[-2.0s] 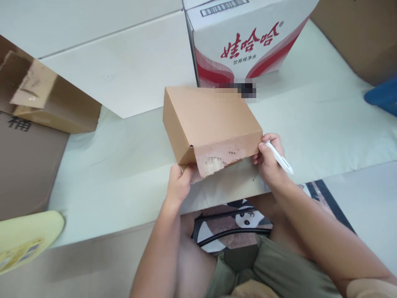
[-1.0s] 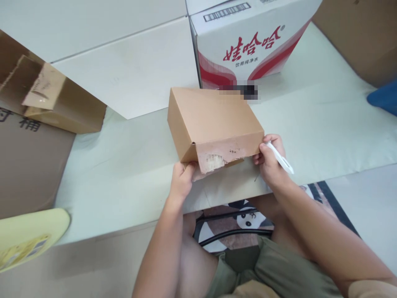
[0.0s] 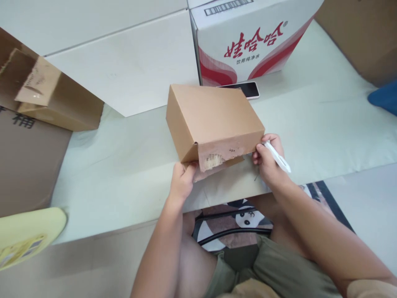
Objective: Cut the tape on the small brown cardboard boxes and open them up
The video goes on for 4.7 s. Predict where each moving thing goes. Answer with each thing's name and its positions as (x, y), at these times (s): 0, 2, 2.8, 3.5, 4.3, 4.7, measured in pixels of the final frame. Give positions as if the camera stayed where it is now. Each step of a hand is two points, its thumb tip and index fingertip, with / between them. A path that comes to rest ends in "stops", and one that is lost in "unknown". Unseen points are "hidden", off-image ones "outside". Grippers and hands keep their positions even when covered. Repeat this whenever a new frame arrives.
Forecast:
small brown cardboard box: (213, 127) (199, 125) (206, 126) stops
white utility knife: (277, 156) (275, 151) (269, 153) (277, 149) stops
left hand: (197, 162)/(194, 171) (177, 156)/(177, 167) (186, 156)/(182, 172) stops
right hand: (255, 146)/(263, 141) (256, 143)/(262, 143) (251, 148)/(257, 146) (265, 142)/(266, 147) (264, 140)/(273, 142) (266, 138)/(274, 140)

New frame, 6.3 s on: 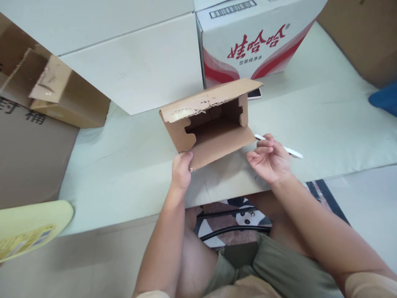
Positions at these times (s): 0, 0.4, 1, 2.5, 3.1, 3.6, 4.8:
left hand: (190, 152)/(188, 167) (190, 152)/(187, 166) (191, 152)/(187, 166) (195, 153)/(185, 167) (195, 153)/(185, 167) (196, 153)/(188, 167) (198, 153)/(187, 168)

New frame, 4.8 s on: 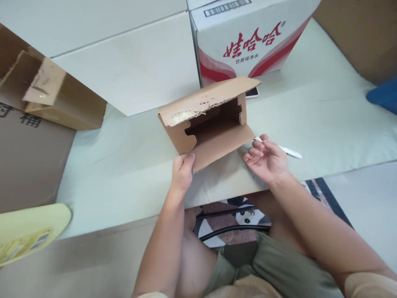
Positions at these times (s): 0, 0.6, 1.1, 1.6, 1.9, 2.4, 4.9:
small brown cardboard box: (208, 122) (210, 123) (210, 123) (211, 123) (211, 122) (219, 123) (220, 129)
white utility knife: (279, 148) (277, 148) (279, 148) (278, 148) (274, 154) (267, 152) (275, 152)
left hand: (195, 154)/(184, 169) (196, 155)/(186, 171) (196, 155)/(185, 170) (197, 155)/(187, 170) (197, 155)/(188, 170) (201, 160)/(196, 171) unknown
right hand: (260, 141)/(265, 141) (259, 144)/(261, 143) (260, 139)/(265, 142) (255, 140)/(262, 141) (250, 145)/(259, 144) (252, 145)/(263, 141) (256, 141)/(259, 126)

